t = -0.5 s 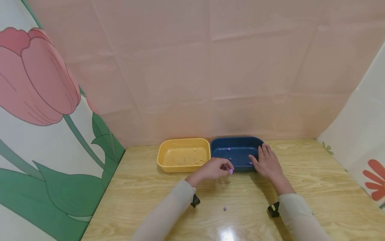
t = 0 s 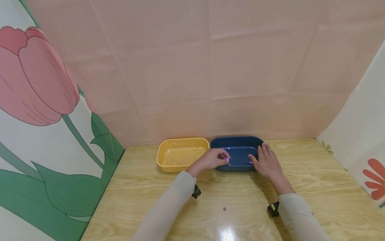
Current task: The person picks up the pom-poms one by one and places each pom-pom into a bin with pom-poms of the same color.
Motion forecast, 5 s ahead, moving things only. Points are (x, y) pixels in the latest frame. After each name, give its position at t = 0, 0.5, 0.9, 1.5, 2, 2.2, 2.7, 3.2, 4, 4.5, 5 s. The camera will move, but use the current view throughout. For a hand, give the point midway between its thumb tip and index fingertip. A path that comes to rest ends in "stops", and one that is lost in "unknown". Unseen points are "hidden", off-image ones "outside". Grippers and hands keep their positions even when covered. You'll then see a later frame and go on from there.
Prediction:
purple pom-pom: (228, 160) (225, 155) (223, 152) hidden hidden hidden hidden hidden hidden hidden hidden
purple pom-pom: (224, 208) (224, 208) (224, 208) (224, 208) (224, 208) (224, 208) (224, 208) (224, 208) (224, 208) (225, 204) (226, 200)
left hand: (237, 161) (234, 156) (232, 152) (230, 149) (234, 160) (234, 165) (235, 180) (235, 197) (232, 208) (232, 210) (233, 200)

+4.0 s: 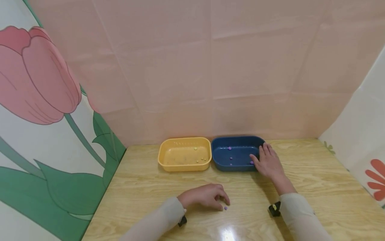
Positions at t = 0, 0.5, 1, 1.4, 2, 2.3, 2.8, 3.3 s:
purple pom-pom: (226, 208) (226, 204) (227, 200) (228, 184) (227, 165) (226, 158) (227, 150) (226, 150)
left hand: (233, 208) (233, 210) (234, 200) (236, 185) (236, 165) (235, 159) (234, 152) (233, 151)

